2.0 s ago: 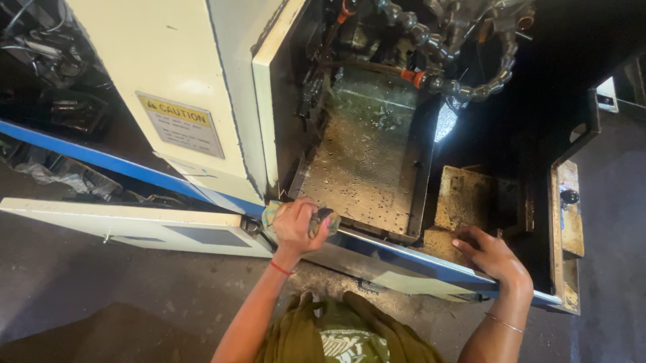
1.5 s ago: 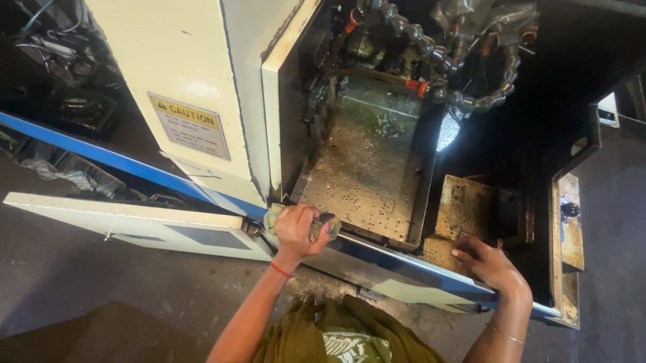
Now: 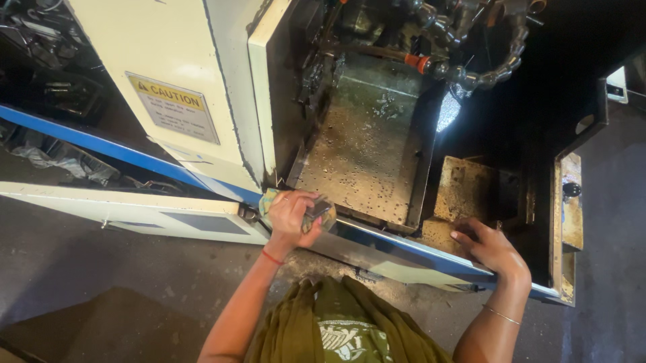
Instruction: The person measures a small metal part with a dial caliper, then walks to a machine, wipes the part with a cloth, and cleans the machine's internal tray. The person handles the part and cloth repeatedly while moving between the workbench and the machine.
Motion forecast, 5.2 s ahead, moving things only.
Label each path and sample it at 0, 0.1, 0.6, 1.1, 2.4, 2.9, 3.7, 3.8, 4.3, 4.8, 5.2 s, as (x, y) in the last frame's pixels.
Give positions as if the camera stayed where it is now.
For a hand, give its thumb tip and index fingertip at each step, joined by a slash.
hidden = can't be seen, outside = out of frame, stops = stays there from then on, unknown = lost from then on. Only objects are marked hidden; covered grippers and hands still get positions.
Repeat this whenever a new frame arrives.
green and yellow cloth rag: (297, 209) (297, 208) (299, 204) (301, 204) (279, 216) (312, 195) (313, 175) (314, 176) (312, 177) stops
flat dark metal gauge: (318, 209) (316, 210) (302, 184) (288, 189) (268, 197) (305, 172) hidden hidden hidden hidden hidden
left hand: (317, 216)/(309, 206) (314, 217)/(308, 207) (308, 206)/(298, 185) (302, 200)/(288, 184) (281, 209)/(268, 196) (315, 185)/(307, 170) (299, 146)/(322, 149) (302, 146)/(324, 151) (302, 147)/(321, 151) (299, 146)/(317, 150) (295, 146)/(316, 151)

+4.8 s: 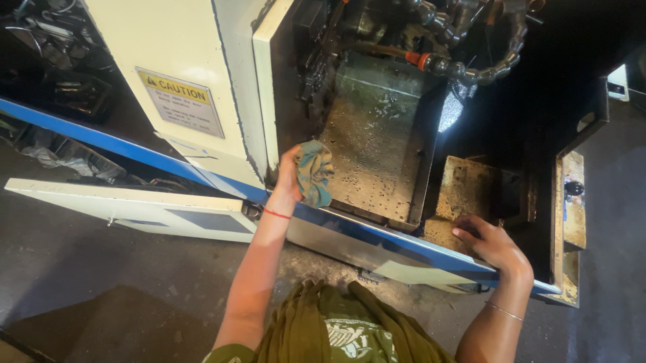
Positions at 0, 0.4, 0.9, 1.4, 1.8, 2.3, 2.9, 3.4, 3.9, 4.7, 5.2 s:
green and yellow cloth rag: (314, 173) (312, 174) (311, 172) (330, 185) (312, 185) stops
flat dark metal gauge: hidden hidden hidden (334, 158) (360, 190) stops
left hand: (302, 144)/(320, 148) (298, 144)/(319, 148) (298, 143)/(319, 147) (338, 162)/(334, 154) (361, 201)/(356, 188) (360, 199)/(357, 181) (361, 198)/(353, 183) stops
right hand: (452, 231)/(456, 224) (452, 231)/(456, 224) (450, 231)/(454, 224) (414, 220)/(432, 214) (401, 210)/(417, 205) (376, 208)/(382, 196) stops

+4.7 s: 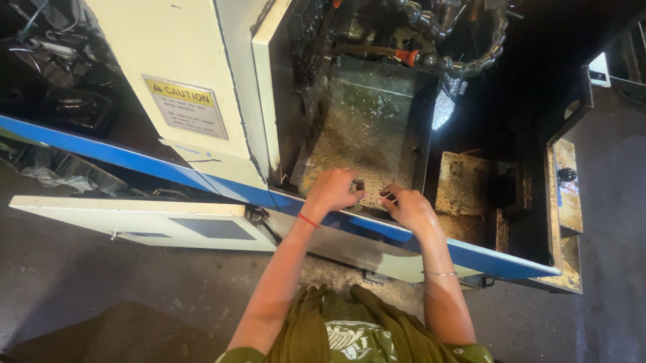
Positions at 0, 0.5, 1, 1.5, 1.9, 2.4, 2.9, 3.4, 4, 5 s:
flat dark metal gauge: (358, 185) (358, 185) (358, 185) (358, 185) (358, 185) (358, 184) (357, 184) (356, 185) (357, 185) (348, 176)
left hand: (364, 195)/(353, 181) (364, 194)/(353, 181) (364, 194)/(352, 182) (364, 194)/(352, 181) (364, 194)/(352, 181) (364, 193)/(353, 181) (364, 193)/(353, 180) (364, 194)/(354, 180) (364, 194)/(351, 182) (356, 178)/(340, 174)
right hand: (379, 201)/(385, 194) (379, 200)/(386, 194) (379, 201)/(385, 194) (379, 201)/(386, 194) (378, 201)/(385, 195) (378, 201)/(386, 194) (378, 200)/(385, 194) (378, 201)/(384, 195) (378, 201)/(384, 194) (370, 194)/(368, 184)

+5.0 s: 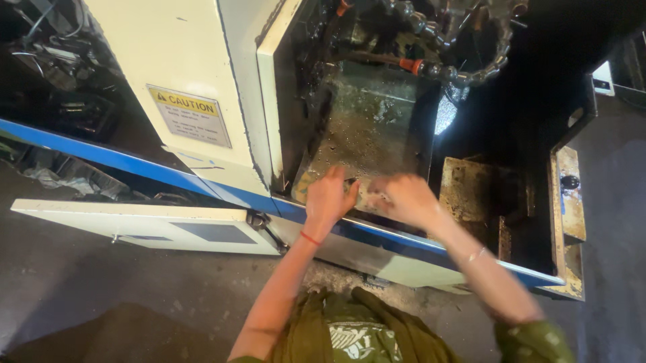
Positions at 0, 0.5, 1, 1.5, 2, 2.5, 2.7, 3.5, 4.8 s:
green and yellow cloth rag: (305, 188) (303, 187) (302, 190) (303, 192) (303, 193) (333, 199) (354, 204) (362, 215) (344, 195)
flat dark metal gauge: (350, 182) (344, 178) (346, 180) (346, 182) (342, 167) (330, 162) (360, 164) (371, 181) (338, 155)
small shiny metal pin: hidden hidden hidden (343, 140) (354, 165) (402, 167) (402, 169) (388, 181) (425, 158)
left hand: (358, 184)/(342, 180) (355, 177)/(338, 173) (356, 178)/(340, 176) (356, 180)/(342, 177) (340, 174)/(332, 172) (327, 166)/(331, 160) (351, 175)/(360, 170) (366, 181)/(378, 181) (334, 161)/(343, 165)
right hand: (372, 200)/(371, 190) (337, 71)/(335, 61) (330, 69)/(326, 67) (364, 135)/(351, 127) (357, 172)/(355, 168) (402, 170)/(400, 164) (405, 175)/(403, 169) (385, 186)/(384, 184) (430, 166)/(422, 171)

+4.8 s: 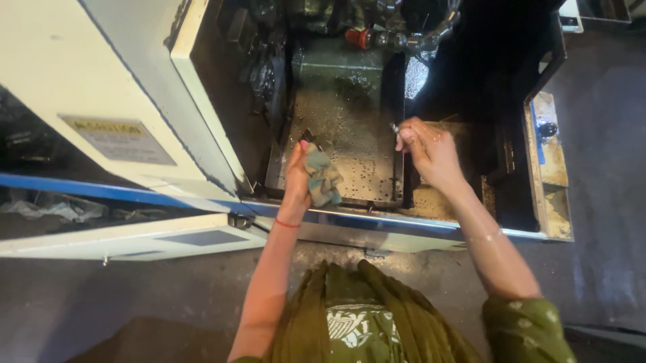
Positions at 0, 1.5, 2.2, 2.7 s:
green and yellow cloth rag: (322, 178) outside outside outside
flat dark metal gauge: (308, 138) outside outside hidden
small shiny metal pin: (396, 129) outside hidden hidden
left hand: (305, 145)/(316, 148) outside outside outside
right hand: (402, 137)/(396, 142) outside outside outside

